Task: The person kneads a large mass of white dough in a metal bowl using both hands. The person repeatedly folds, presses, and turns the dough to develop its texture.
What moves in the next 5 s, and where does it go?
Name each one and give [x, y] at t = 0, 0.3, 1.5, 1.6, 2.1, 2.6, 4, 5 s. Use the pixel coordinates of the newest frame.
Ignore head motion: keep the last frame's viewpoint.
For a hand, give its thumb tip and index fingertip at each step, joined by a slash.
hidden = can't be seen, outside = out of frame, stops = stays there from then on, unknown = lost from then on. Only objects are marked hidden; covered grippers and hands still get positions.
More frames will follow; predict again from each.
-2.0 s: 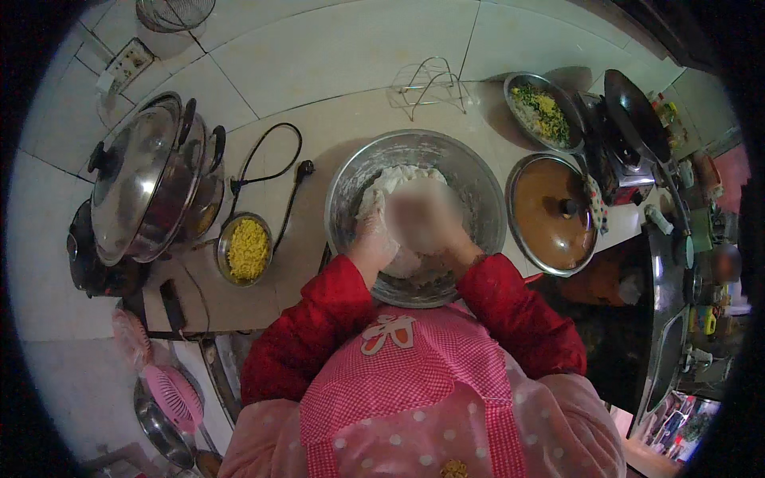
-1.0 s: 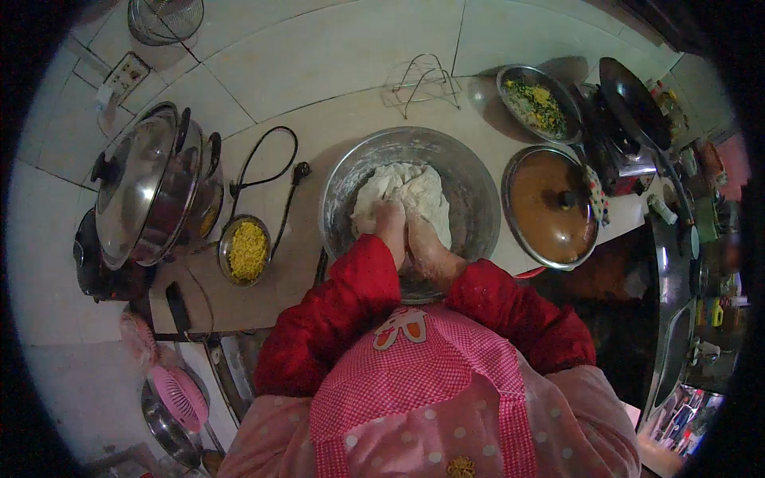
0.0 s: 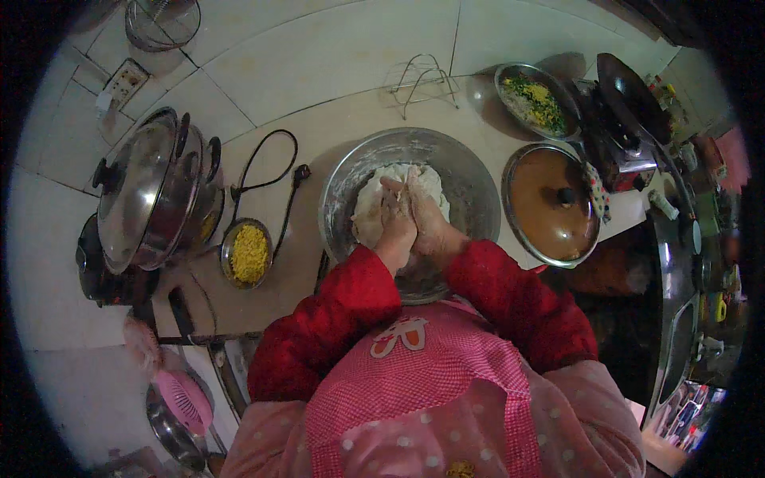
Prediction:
left hand: [391, 191]/[390, 190] [394, 185]/[384, 184] [385, 189]/[409, 185] [399, 200]/[402, 190] [371, 187]/[394, 192] [383, 187]/[398, 195] [357, 192]/[400, 184] [389, 194]/[405, 182]
right hand: [410, 169]/[383, 182] [398, 193]/[393, 188] [381, 213]/[391, 179] [385, 207]/[393, 173] [386, 241]/[384, 200] [391, 245]/[385, 216] [398, 177]/[387, 179] [386, 181]/[393, 175]

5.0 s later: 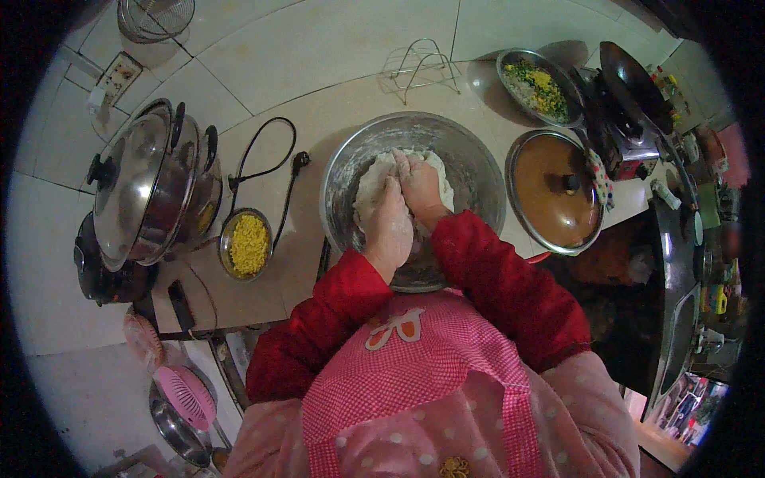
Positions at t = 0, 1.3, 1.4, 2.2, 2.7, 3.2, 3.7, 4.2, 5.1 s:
white dough: [403, 201] [403, 201] [403, 201] [403, 201] [403, 201] [403, 201] [403, 201] [419, 204] [408, 215]
left hand: [391, 178]/[407, 167] [412, 167]/[408, 170] [403, 166]/[410, 167] [408, 165]/[427, 173] [355, 180]/[405, 181] [394, 175]/[399, 170] [369, 166]/[384, 178] [405, 172]/[387, 155] [414, 264]/[412, 200]
right hand: [388, 166]/[394, 160] [454, 166]/[410, 157] [457, 167]/[403, 159] [421, 174]/[398, 171] [392, 184]/[405, 149] [395, 225]/[389, 195] [405, 229]/[399, 201] [435, 149]/[429, 161] [419, 263]/[412, 229]

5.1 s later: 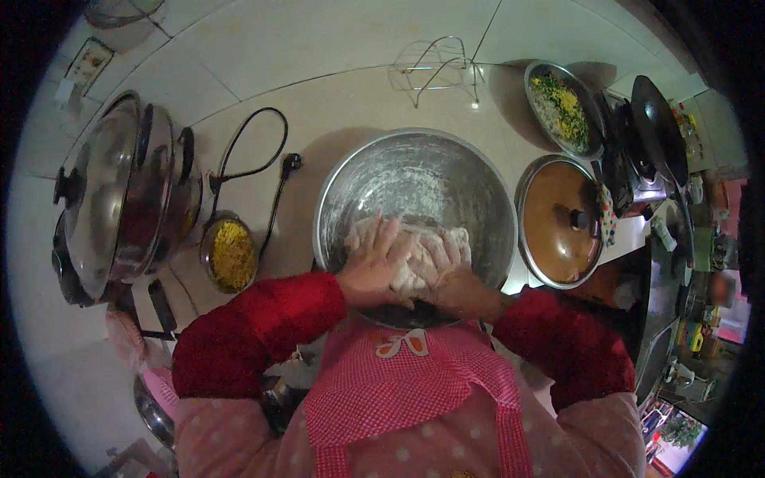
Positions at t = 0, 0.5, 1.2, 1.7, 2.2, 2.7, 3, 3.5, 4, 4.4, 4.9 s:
white dough: [409, 257] [411, 231] [406, 271] [414, 243] [423, 244] [424, 256] [423, 251] [424, 282] [410, 276] [412, 248] [414, 286]
left hand: [407, 296]/[412, 230] [418, 226]/[405, 180] [406, 299]/[401, 244] [391, 228]/[392, 203] [407, 231]/[378, 199] [406, 232]/[385, 193] [435, 216]/[407, 175] [418, 273]/[432, 249] [418, 302]/[407, 243] [404, 225]/[402, 189] [416, 307]/[405, 242]
right hand: [412, 293]/[408, 256] [414, 232]/[422, 191] [418, 295]/[411, 245] [417, 239]/[415, 200] [475, 273]/[473, 238] [448, 227]/[447, 208] [398, 279]/[411, 252] [440, 259]/[438, 239] [409, 302]/[417, 252] [413, 235]/[421, 199] [414, 287]/[404, 243]

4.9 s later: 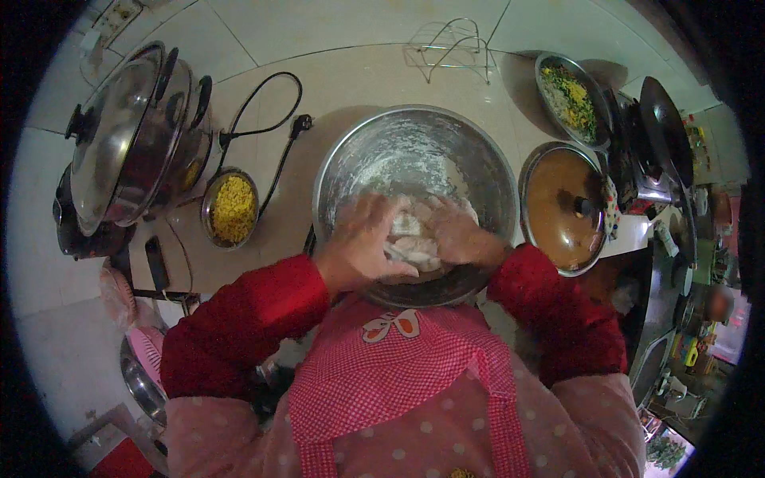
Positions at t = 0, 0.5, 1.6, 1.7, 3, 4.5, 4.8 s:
white dough: [409, 235] [413, 226] [424, 248] [425, 247] [423, 246] [422, 227] [418, 211]
left hand: [410, 271]/[404, 203] [399, 212]/[399, 179] [424, 268]/[429, 235] [425, 271]/[429, 234] [427, 272]/[431, 233] [429, 267]/[449, 216] [411, 208]/[418, 169]
right hand: [410, 252]/[402, 208] [413, 216]/[413, 186] [397, 208]/[376, 206] [392, 211]/[370, 208] [467, 195]/[454, 187] [473, 198]/[470, 190] [482, 192]/[470, 180]

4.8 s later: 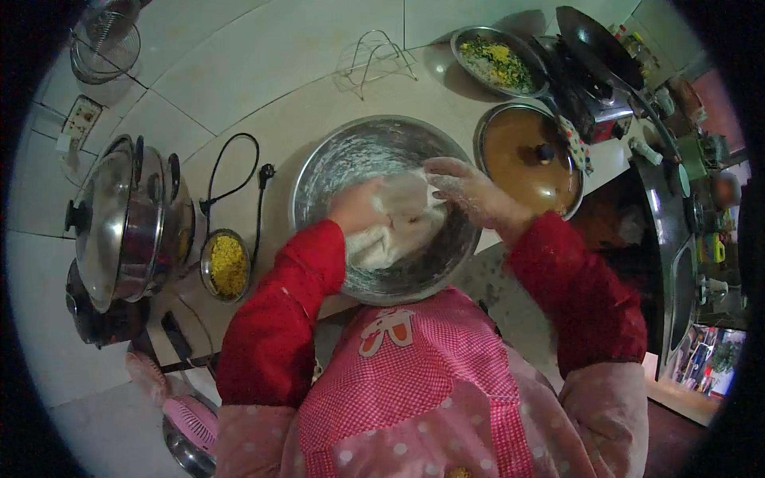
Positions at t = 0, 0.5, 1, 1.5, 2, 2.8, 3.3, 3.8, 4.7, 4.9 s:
white dough: [393, 221] [375, 206] [351, 210] [354, 213] [357, 213] [352, 215] [368, 205] [379, 201] [373, 221] [380, 216]
left hand: [385, 220]/[382, 183] [362, 205]/[357, 179] [349, 196]/[323, 192] [366, 208]/[323, 190] [370, 203]/[325, 186] [334, 182]/[326, 181] [366, 192]/[344, 182] [398, 178]/[378, 155] [391, 265]/[357, 205] [412, 265]/[372, 209]
right hand: [434, 180]/[424, 175] [377, 209]/[398, 180] [362, 221]/[357, 207] [400, 177]/[386, 163] [435, 221]/[431, 212] [367, 196]/[363, 189] [384, 218]/[380, 170] [400, 235]/[387, 215] [403, 247]/[389, 207] [403, 256]/[394, 208]

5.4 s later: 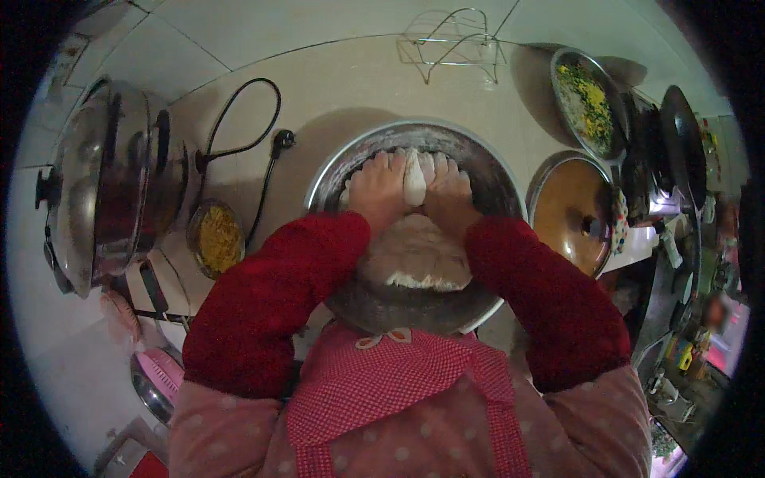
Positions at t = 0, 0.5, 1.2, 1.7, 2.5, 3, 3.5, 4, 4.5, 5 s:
white dough: [411, 221] [409, 265] [410, 223] [421, 260] [411, 242] stops
left hand: [411, 199]/[396, 154] [415, 301]/[405, 236] [419, 224]/[402, 181] [411, 278]/[416, 231] [348, 214]/[325, 180] [308, 206]/[316, 202] [306, 206]/[317, 206] [308, 207]/[316, 205] [310, 205]/[317, 208] [332, 271]/[323, 255]
right hand: [411, 203]/[422, 159] [422, 273]/[420, 217] [421, 211]/[419, 182] [445, 256]/[440, 197] [425, 216]/[412, 168] [367, 291]/[350, 279] [389, 302]/[368, 293] [425, 301]/[416, 288] [409, 309]/[388, 296] [474, 262]/[474, 238]

